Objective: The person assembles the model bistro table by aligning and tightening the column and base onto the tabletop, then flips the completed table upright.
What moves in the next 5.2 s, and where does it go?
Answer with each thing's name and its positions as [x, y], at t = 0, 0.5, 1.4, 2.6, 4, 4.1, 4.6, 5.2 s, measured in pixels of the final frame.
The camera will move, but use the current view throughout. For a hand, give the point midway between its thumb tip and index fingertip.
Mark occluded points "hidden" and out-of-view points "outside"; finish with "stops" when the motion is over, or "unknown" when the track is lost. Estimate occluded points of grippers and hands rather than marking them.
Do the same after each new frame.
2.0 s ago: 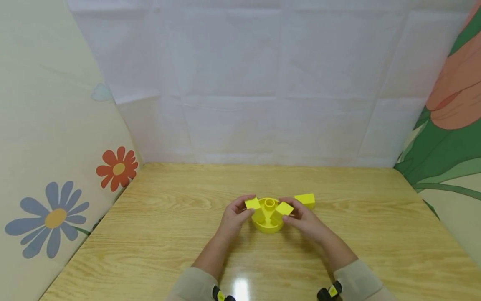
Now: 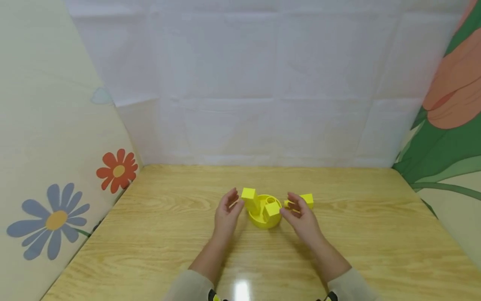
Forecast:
yellow square table leg: [251, 200] [251, 200] [255, 191] [258, 189] [267, 191] stops
yellow square table leg: [271, 212] [271, 212] [263, 213] [257, 212] [254, 210] stops
yellow square table leg: [304, 201] [304, 201] [300, 204] [297, 200] [278, 204] stops
left hand: [224, 194] [243, 207] [246, 207] [245, 205] [239, 204] stops
right hand: [268, 199] [291, 191] [290, 199] [284, 196] [261, 197] [260, 197] [262, 196] [265, 197]

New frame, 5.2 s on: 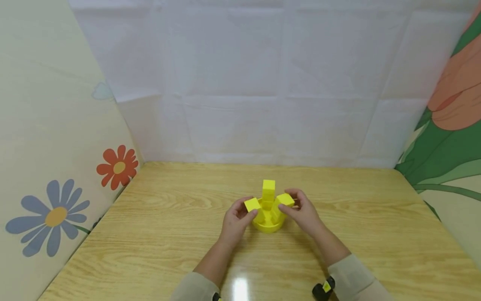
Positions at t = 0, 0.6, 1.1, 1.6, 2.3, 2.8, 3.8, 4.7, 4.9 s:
right hand: [266, 196] [273, 200] [268, 204] [268, 204] [258, 205] [259, 202] [259, 197] [267, 198] [266, 197]

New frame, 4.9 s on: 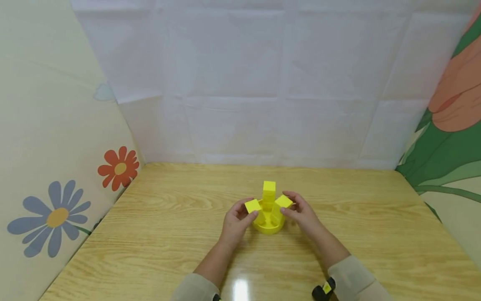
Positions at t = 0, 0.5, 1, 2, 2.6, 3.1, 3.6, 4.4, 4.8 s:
round yellow tabletop: [268, 219] [269, 219] [268, 219] [268, 219] [268, 219] [268, 218] [270, 212] [262, 207] [259, 205]
yellow square table leg: [256, 211] [256, 211] [256, 210] [255, 210] [255, 210] [255, 210] [261, 203] [271, 186] [276, 188]
right hand: [266, 198] [270, 201] [272, 206] [269, 207] [264, 207] [263, 212] [269, 206] [269, 207] [269, 203]

